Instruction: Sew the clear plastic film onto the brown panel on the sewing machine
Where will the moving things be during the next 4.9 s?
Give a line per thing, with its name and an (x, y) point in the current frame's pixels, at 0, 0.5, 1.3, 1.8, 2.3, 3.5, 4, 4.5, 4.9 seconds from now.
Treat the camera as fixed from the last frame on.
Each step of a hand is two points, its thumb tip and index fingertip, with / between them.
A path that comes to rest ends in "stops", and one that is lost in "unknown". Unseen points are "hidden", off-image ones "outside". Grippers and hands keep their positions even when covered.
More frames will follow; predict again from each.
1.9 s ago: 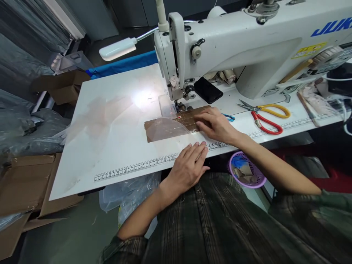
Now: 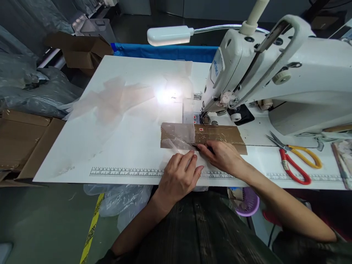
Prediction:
translucent film strip: (183, 141) (189, 132) (187, 128) (186, 128) (186, 127) (189, 135) (189, 132) (189, 132) (191, 138)
blue thread snips: (202, 147) (263, 135) stops
left hand: (200, 168)/(198, 158) (187, 131)/(192, 129) (182, 119)/(187, 112) (189, 113)/(177, 117) (187, 105)/(184, 103) (191, 118)/(193, 120) (183, 108)/(187, 108) (180, 100)/(181, 101) (196, 127)/(198, 121)
right hand: (199, 146)/(208, 155) (233, 138)/(230, 135) (195, 125)/(194, 124) (195, 125)/(196, 129) (198, 127)/(202, 128) unknown

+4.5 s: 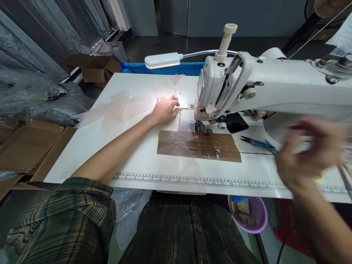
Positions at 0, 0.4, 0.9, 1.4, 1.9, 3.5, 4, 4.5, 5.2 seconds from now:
translucent film strip: (186, 139) (186, 145) (185, 145) (185, 145) (186, 146) (187, 152) (185, 148) (185, 149) (183, 146)
left hand: (177, 110)/(179, 110) (190, 135)/(194, 129) (191, 129)/(195, 126) (191, 129)/(196, 125) (188, 128)/(193, 130) (192, 141)/(188, 140) (192, 145)/(191, 136) (190, 142)/(188, 140) (190, 139)/(185, 132)
right hand: (277, 131)/(273, 119) (198, 145)/(191, 139) (198, 142)/(195, 132) stops

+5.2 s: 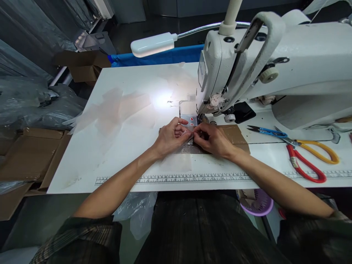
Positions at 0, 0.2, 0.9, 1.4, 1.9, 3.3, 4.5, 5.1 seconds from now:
left hand: (193, 135)/(187, 128) (193, 136)/(189, 128) (192, 136)/(191, 128) (195, 139)/(196, 140) (197, 147)/(199, 146) (178, 151)/(177, 153) (195, 154)/(189, 152) (188, 132)/(185, 134)
right hand: (195, 137)/(195, 138) (197, 135)/(200, 136) (194, 136)/(197, 138) (198, 135)/(200, 139) (227, 140)/(229, 142) (202, 141)/(214, 148) (247, 122)/(254, 130) (196, 148)/(198, 134)

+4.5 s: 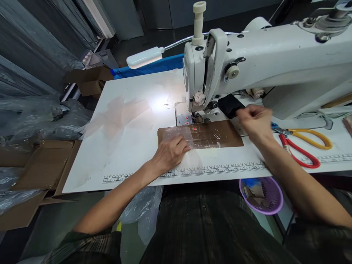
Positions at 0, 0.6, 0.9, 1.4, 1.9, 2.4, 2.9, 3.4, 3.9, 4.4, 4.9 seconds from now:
translucent film strip: (185, 141) (185, 136) (183, 132) (186, 137) (185, 137) (185, 139) (183, 137) (186, 138) (184, 136) stops
left hand: (190, 149)/(185, 148) (183, 129)/(180, 132) (178, 124)/(176, 121) (190, 139)/(189, 129) (197, 151)/(203, 137) (196, 148)/(201, 137) (197, 151)/(197, 153) (198, 155)/(198, 150) (196, 150)/(194, 153) (194, 147)/(192, 151) (194, 144)/(194, 147)
right hand: (236, 116)/(242, 123) (190, 143)/(192, 131) (188, 130)/(191, 134) (203, 130)/(205, 134) (216, 156)/(212, 158) (228, 188)/(230, 192) (206, 163)/(205, 154) (200, 148)/(203, 150) (201, 140)/(202, 144) (197, 143)/(196, 145) (207, 131)/(208, 137)

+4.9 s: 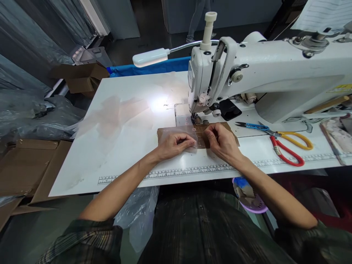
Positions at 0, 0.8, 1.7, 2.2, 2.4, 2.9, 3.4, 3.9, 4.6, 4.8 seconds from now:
left hand: (196, 143)/(195, 146) (194, 143)/(190, 151) (194, 159)/(200, 155) (186, 124)/(187, 116) (184, 108)/(185, 110) (183, 134)/(186, 136) (181, 156)/(184, 157) (182, 157)/(185, 156) (182, 157)/(187, 152) (184, 139)/(187, 135)
right hand: (208, 131)/(208, 137) (195, 136)/(195, 139) (202, 142)/(193, 141) (197, 135)/(188, 132) (197, 136)/(188, 132) (203, 129)/(193, 126) (202, 132)/(191, 128) (201, 134)/(191, 132) (202, 139)/(192, 138) (202, 140)/(191, 139)

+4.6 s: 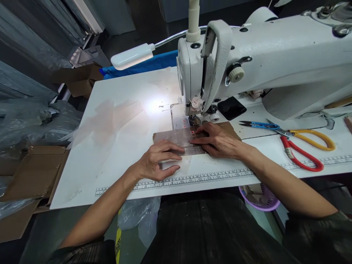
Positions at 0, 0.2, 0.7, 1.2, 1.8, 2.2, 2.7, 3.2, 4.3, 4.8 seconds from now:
translucent film strip: (182, 140) (184, 138) (184, 139) (184, 140) (183, 140) (184, 139) (184, 140) (185, 139) (184, 137) (184, 129)
left hand: (179, 167)/(184, 161) (180, 147)/(183, 142) (187, 133)/(187, 126) (186, 135)/(189, 124) (187, 136)/(190, 124) (187, 136)/(190, 124) (188, 136)/(189, 125) (189, 140)/(189, 134) (186, 131)/(187, 122) (183, 135)/(186, 132)
right hand: (201, 144)/(190, 143) (201, 145)/(190, 144) (201, 141)/(190, 139) (201, 141)/(189, 138) (200, 141)/(190, 139) (200, 141)/(190, 139) (200, 141)/(190, 138) (201, 140)/(189, 136) (200, 140)/(189, 133) (208, 124)/(204, 128)

